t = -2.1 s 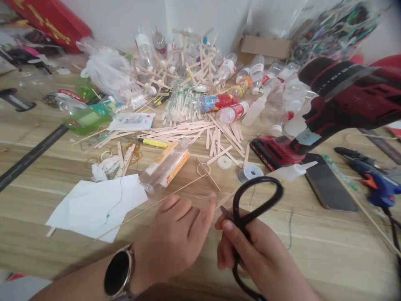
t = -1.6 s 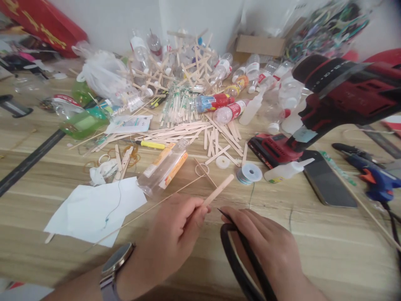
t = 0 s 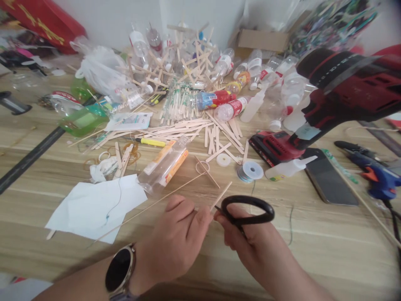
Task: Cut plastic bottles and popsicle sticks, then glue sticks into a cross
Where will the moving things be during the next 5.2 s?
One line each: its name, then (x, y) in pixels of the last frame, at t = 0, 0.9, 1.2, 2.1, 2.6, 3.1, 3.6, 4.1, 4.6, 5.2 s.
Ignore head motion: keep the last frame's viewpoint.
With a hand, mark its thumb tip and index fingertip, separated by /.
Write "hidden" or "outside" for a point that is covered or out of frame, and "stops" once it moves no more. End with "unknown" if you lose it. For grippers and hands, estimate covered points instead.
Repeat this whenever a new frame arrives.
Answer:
black scissors: (237, 221) (240, 221) (248, 224) (229, 225) (229, 227) (238, 221) (239, 223) (240, 225) (238, 226) (235, 225)
wooden popsicle stick: (215, 204) (218, 206) (208, 179) (212, 198) (212, 201) (217, 203) (216, 207) (218, 208) (236, 220) (226, 207)
left hand: (205, 220)/(209, 215) (211, 212)/(214, 228) (199, 195)/(201, 216) (205, 211)/(212, 216) (202, 217)/(211, 209) (205, 222)/(210, 211) (214, 226)/(221, 205) (209, 221)/(220, 220) (207, 216)/(217, 219) (212, 209)/(207, 236)
right hand: (221, 217)/(218, 226) (218, 216)/(220, 242) (225, 218)/(218, 227) (235, 211)/(220, 206) (236, 213)/(218, 210) (217, 215)/(216, 230) (216, 217)/(218, 238) (220, 220)/(218, 241) (223, 226)/(222, 254) (221, 224)/(219, 247)

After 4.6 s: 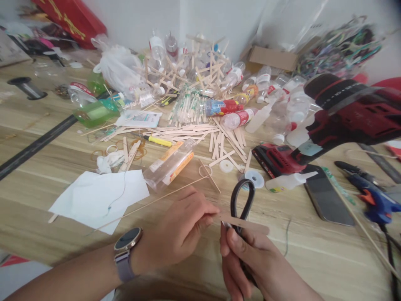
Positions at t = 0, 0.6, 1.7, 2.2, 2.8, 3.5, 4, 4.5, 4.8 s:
black scissors: (239, 229) (235, 228) (241, 237) (233, 239) (235, 238) (228, 230) (234, 229) (229, 235) (232, 237)
wooden popsicle stick: (238, 222) (228, 209) (222, 220) (219, 210) (217, 200) (215, 201) (218, 206) stops
left hand: (210, 216)/(218, 220) (215, 210)/(208, 235) (221, 216)/(204, 242) unknown
right hand: (225, 227)/(220, 255) (222, 225)/(217, 248) (221, 230)/(221, 251) (230, 222)/(220, 219) (229, 218)/(220, 221) (232, 217)/(220, 221) (225, 220)/(217, 228) (238, 222)/(221, 212) (227, 223)/(215, 221)

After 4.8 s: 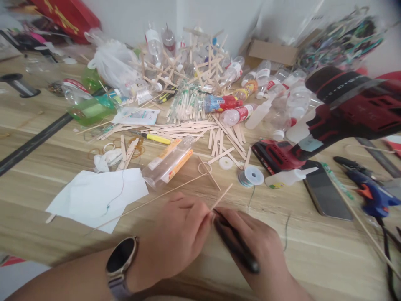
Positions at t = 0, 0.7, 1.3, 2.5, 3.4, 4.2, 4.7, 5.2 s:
black scissors: (232, 234) (240, 235) (241, 222) (236, 234) (239, 227) (244, 225) (231, 230) (230, 227)
wooden popsicle stick: (216, 203) (220, 216) (216, 213) (216, 207) (216, 205) (210, 201) (212, 209) (213, 208)
left hand: (206, 212)/(203, 226) (213, 226)/(217, 228) (212, 218)/(215, 216) (211, 211)/(211, 223) (209, 211)/(212, 221) (217, 201)/(213, 205) (219, 207)/(217, 210) (218, 212)/(215, 219)
right hand: (227, 220)/(214, 218) (218, 228)/(217, 248) (225, 217)/(222, 231) (226, 223)/(216, 228) (222, 221)/(215, 230) (223, 219)/(222, 236) (234, 217)/(222, 212) (238, 217)/(222, 217)

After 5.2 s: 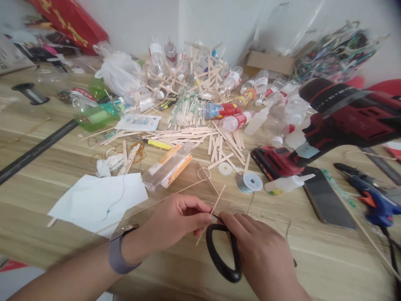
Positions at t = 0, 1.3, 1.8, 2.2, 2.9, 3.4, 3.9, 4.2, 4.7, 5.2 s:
black scissors: (229, 234) (247, 233) (230, 235) (229, 231) (236, 226) (226, 238) (228, 225) (232, 236) (231, 229) (235, 236)
wooden popsicle stick: (211, 214) (225, 207) (215, 203) (215, 203) (217, 207) (216, 210) (215, 202) (212, 211) (215, 206) (217, 201)
left hand: (216, 218)/(213, 225) (213, 212)/(214, 221) (207, 212)/(213, 217) (210, 213)/(213, 217) (201, 220)/(214, 211) (205, 224)/(216, 218) (201, 219)/(208, 220) (202, 235)/(212, 217) unknown
right hand: (237, 224)/(220, 223) (225, 223)/(221, 242) (227, 223)/(217, 219) (229, 221)/(217, 216) (221, 223)/(217, 228) (231, 230)/(217, 217) (224, 220)/(214, 223) (209, 225)/(212, 261) (212, 221)/(216, 251) (212, 230)/(209, 243)

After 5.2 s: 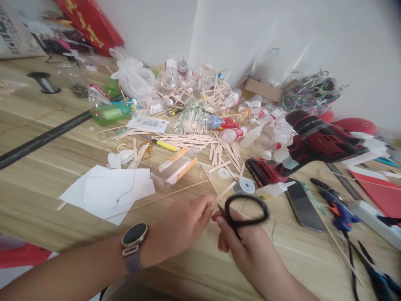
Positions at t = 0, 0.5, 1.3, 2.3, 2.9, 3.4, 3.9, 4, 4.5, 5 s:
black scissors: (236, 222) (233, 220) (229, 216) (237, 201) (233, 201) (230, 200) (231, 199) (227, 206) (229, 211) (227, 210)
wooden popsicle stick: (221, 196) (218, 195) (217, 197) (215, 199) (212, 201) (211, 202) (214, 193) stops
left hand: (210, 206)/(214, 210) (217, 200)/(212, 214) (215, 208)/(212, 215) (215, 202)/(212, 213) (213, 202)/(211, 212) (213, 205)/(211, 212) (212, 199)/(207, 208) (213, 198)/(206, 207) (215, 198)/(210, 211) (213, 203)/(210, 212)
right hand: (218, 216)/(213, 231) (236, 209)/(227, 214) (241, 206)/(234, 214) (218, 204)/(229, 203) (220, 202)/(227, 198) (216, 203)/(226, 199) (222, 199)/(228, 198) (228, 194)/(230, 202) (237, 195)/(236, 207) (236, 194)/(232, 206)

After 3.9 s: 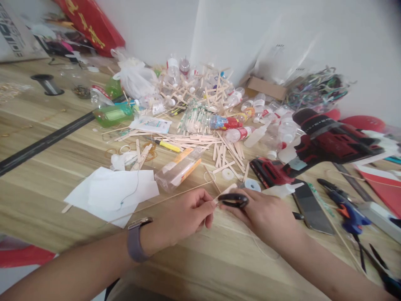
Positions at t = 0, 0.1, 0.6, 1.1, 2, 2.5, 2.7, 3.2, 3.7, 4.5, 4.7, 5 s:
black scissors: (238, 201) (234, 209) (236, 215) (234, 214) (232, 215) (236, 214) (247, 206) (249, 226) (241, 217) (248, 219) (237, 244) (223, 242)
wooden popsicle stick: (221, 196) (221, 197) (221, 198) (220, 198) (220, 195) (218, 200) (226, 196) (223, 191) (224, 198) (224, 193) (225, 194) (234, 214)
left hand: (218, 202)/(213, 211) (219, 201)/(213, 211) (222, 201)/(217, 214) (219, 207)/(216, 216) (217, 200)/(219, 213) (221, 199)/(213, 212) (226, 201)/(219, 207) (221, 196)/(215, 204) (223, 204)/(219, 212) (219, 196)/(218, 204) (219, 197)/(212, 207) (223, 205)/(212, 221)
right hand: (228, 202)/(234, 201) (235, 197)/(237, 205) (245, 198)/(243, 210) (244, 197)/(239, 210) (236, 205)/(235, 211) (239, 201)/(236, 205) (231, 205)/(231, 212) (239, 208)/(237, 210) (243, 202)/(244, 214) (227, 227)/(239, 227) (217, 255)/(235, 251) (219, 250)/(224, 234)

